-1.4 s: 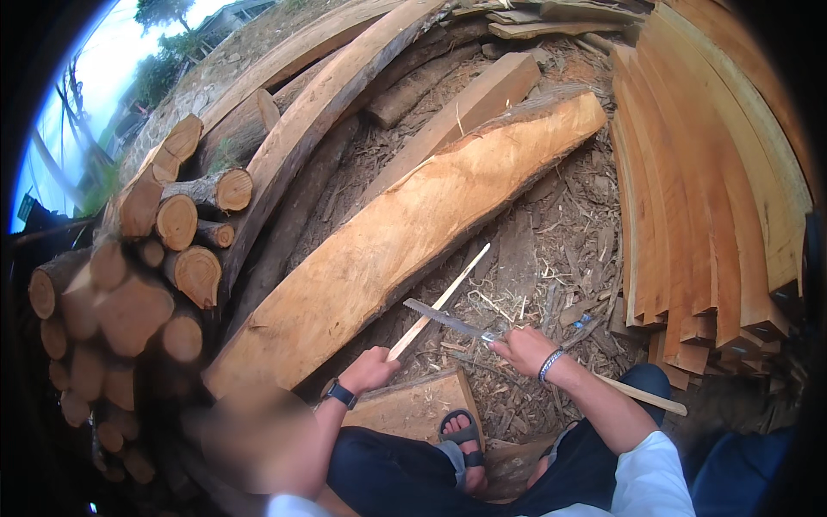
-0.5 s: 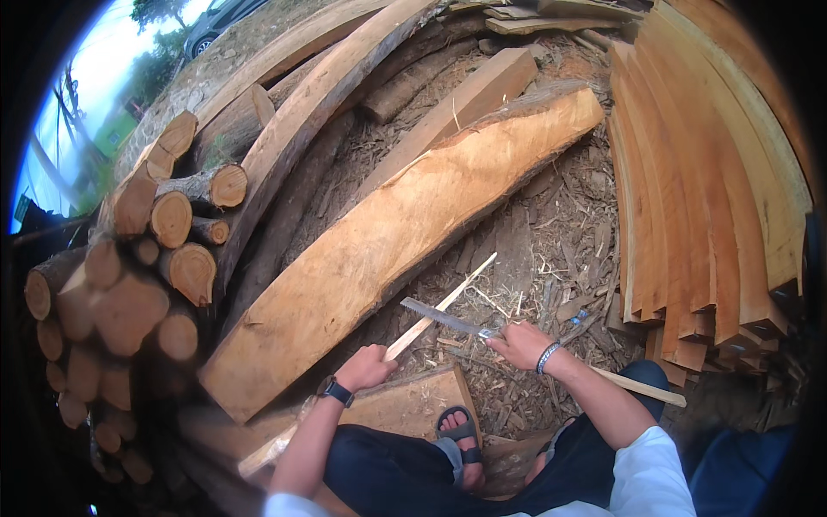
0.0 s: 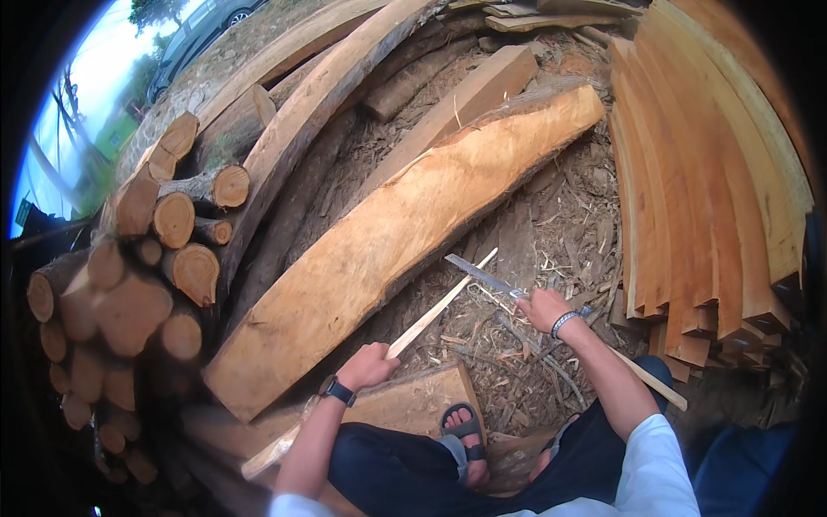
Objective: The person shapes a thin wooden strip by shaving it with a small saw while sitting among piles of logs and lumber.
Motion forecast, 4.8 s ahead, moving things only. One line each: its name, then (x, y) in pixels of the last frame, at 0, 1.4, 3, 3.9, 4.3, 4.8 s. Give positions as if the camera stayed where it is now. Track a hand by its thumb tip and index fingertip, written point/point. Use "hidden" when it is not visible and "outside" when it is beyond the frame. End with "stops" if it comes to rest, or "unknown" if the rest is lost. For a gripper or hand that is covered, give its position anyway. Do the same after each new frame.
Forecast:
small hand saw with wooden handle: (519, 296) (512, 304) (538, 284) (508, 306) (518, 298) (492, 332)
right hand: (509, 310)/(529, 317) (510, 310)/(530, 318) (530, 288)/(549, 298) (502, 319)/(523, 328) (511, 305)/(530, 317) (497, 331)/(518, 336)

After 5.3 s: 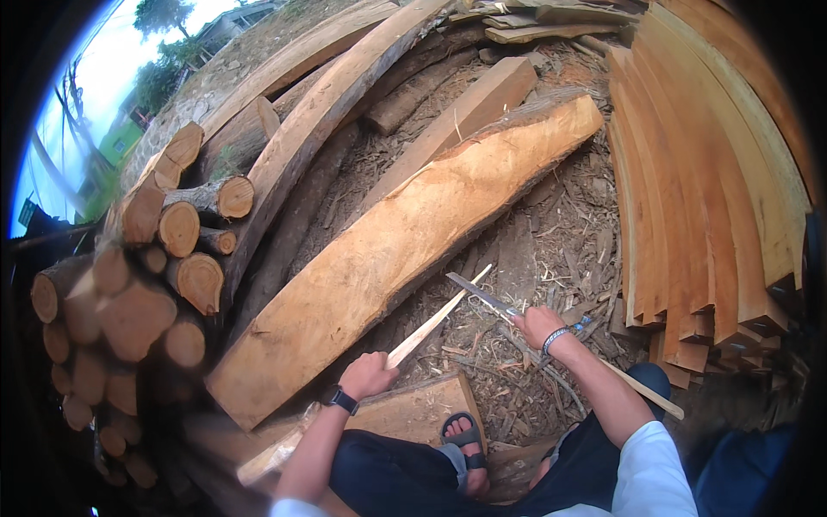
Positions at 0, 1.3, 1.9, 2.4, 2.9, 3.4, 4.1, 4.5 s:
thin tapered wooden strip: (399, 353) (415, 320) (441, 329) (453, 337) (458, 340) stops
small hand saw with wooden handle: (514, 314) (580, 247) (581, 253) (553, 273) (560, 272) (574, 262) (600, 241) (610, 234)
left hand: (393, 372)/(381, 372) (409, 347)/(394, 344) (428, 358)/(409, 351) (436, 362)/(419, 355) (441, 365)/(422, 356) stops
right hand: (511, 319)/(528, 329) (577, 264)/(583, 269) (551, 273)/(559, 271) (519, 295)/(524, 290) (527, 285)/(535, 294) (544, 271)/(546, 283) (571, 247)/(573, 259) (584, 237)/(586, 250)

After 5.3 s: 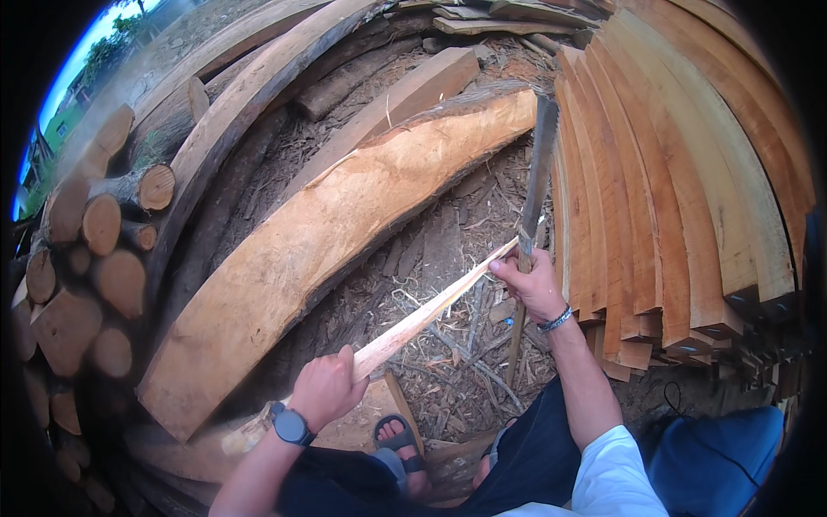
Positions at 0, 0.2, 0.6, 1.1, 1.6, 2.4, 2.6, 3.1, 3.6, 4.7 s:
thin tapered wooden strip: (385, 345) (383, 343) (366, 330) (347, 323) (344, 330) (332, 329) (330, 331) (331, 334) stops
small hand saw with wooden handle: (525, 246) (522, 251) (447, 314) (458, 284) (455, 289) (453, 280) (434, 307) (457, 271) (439, 290) (452, 278)
left hand: (364, 375)/(344, 368) (363, 373)/(344, 367) (352, 363)/(336, 359) (341, 355)/(323, 356) (337, 359)/(324, 360) (326, 360)/(315, 358) (324, 362)/(312, 361) (325, 368)/(317, 370) (327, 371)/(319, 374) (326, 373)/(319, 378)
right hand: (491, 264)/(495, 267) (489, 267)/(493, 268) (437, 323)/(455, 307) (448, 294)/(471, 286) (447, 296)/(471, 295) (447, 286)/(470, 288) (428, 316)/(456, 314) (449, 279)/(471, 285) (435, 298)/(458, 300) (444, 287)/(465, 292)

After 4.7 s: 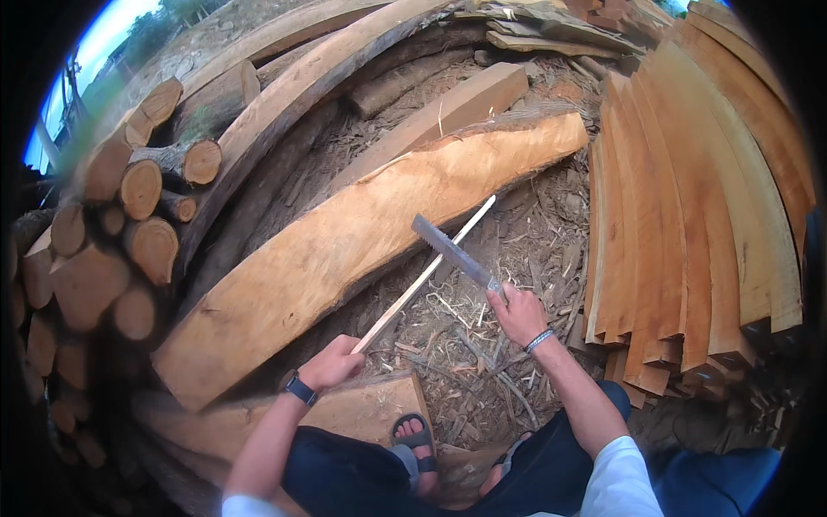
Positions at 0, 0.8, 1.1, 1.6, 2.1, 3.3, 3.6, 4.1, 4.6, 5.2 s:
small hand saw with wooden handle: (495, 286) (492, 288) (488, 293) (488, 296) (482, 298) (476, 305) (478, 303) (502, 280) (492, 287) (496, 284)
left hand: (361, 362)/(353, 367) (359, 350)/(343, 350) (360, 348)/(344, 346) stops
right hand: (487, 293)/(505, 301) (484, 294)/(503, 303) (483, 297)/(503, 307) (481, 301)/(498, 310) (475, 305)/(496, 311) (474, 306)/(495, 313) (472, 309)/(493, 314) (490, 291)/(508, 301) (486, 294)/(504, 305) (491, 288)/(507, 302)

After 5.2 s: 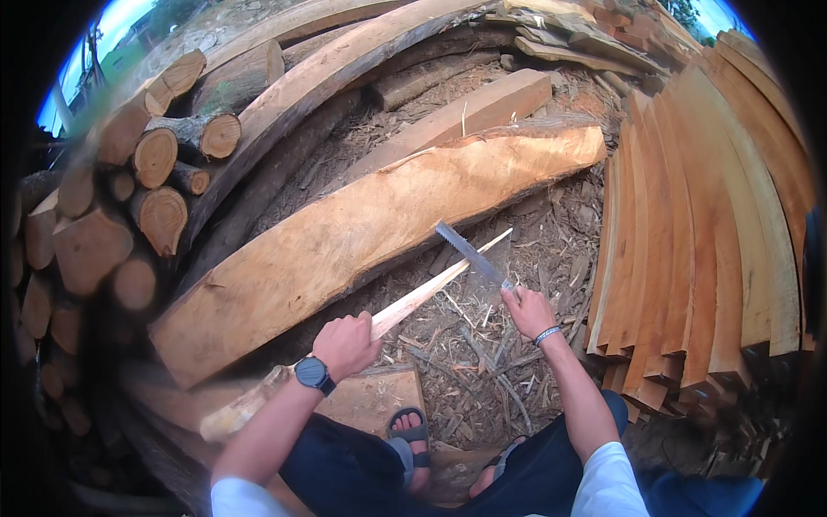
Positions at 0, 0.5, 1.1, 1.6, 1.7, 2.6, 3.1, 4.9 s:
small hand saw with wooden handle: (508, 287) (501, 289) (510, 285) (509, 286) (501, 293) (491, 299) (492, 301) (507, 288)
left hand: (373, 338)/(359, 334) (370, 337)/(355, 333) (371, 337)/(357, 333) (372, 338)/(356, 333) (371, 336)/(356, 331) (381, 342)/(368, 344) stops
right hand: (502, 290)/(517, 305) (498, 293)/(512, 308) (505, 287)/(518, 306) (504, 288)/(517, 305) (497, 297)/(510, 312) (483, 306)/(505, 309) (480, 313)/(500, 319) (493, 305)/(512, 314)

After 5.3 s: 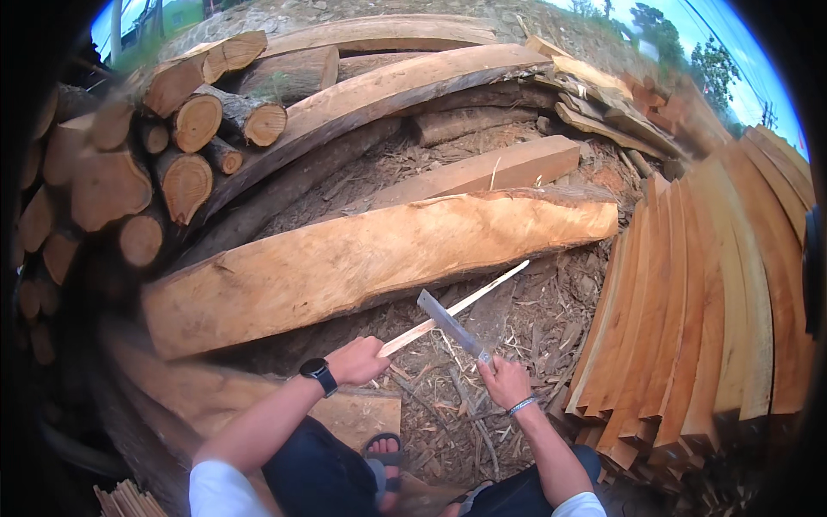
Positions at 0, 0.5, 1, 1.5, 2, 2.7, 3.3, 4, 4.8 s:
small hand saw with wooden handle: (486, 358) (523, 331) (510, 339) (533, 329) (466, 363) (493, 334) (476, 352) (488, 343) (473, 355)
left hand: (384, 360)/(372, 362) (387, 365)/(373, 365) (388, 365)/(372, 364) (389, 361)/(374, 360) (396, 359)/(378, 353) (403, 358)/(385, 350) (397, 359)/(381, 351) (394, 358)/(379, 353) (391, 358)/(376, 355)
right hand: (487, 356)/(502, 366) (511, 337)/(522, 353) (514, 336)/(524, 351) (522, 332)/(529, 350) (466, 360)/(484, 371) (490, 337)/(505, 351) (473, 352)/(490, 364) (482, 345)/(498, 358) (471, 358)/(491, 368)

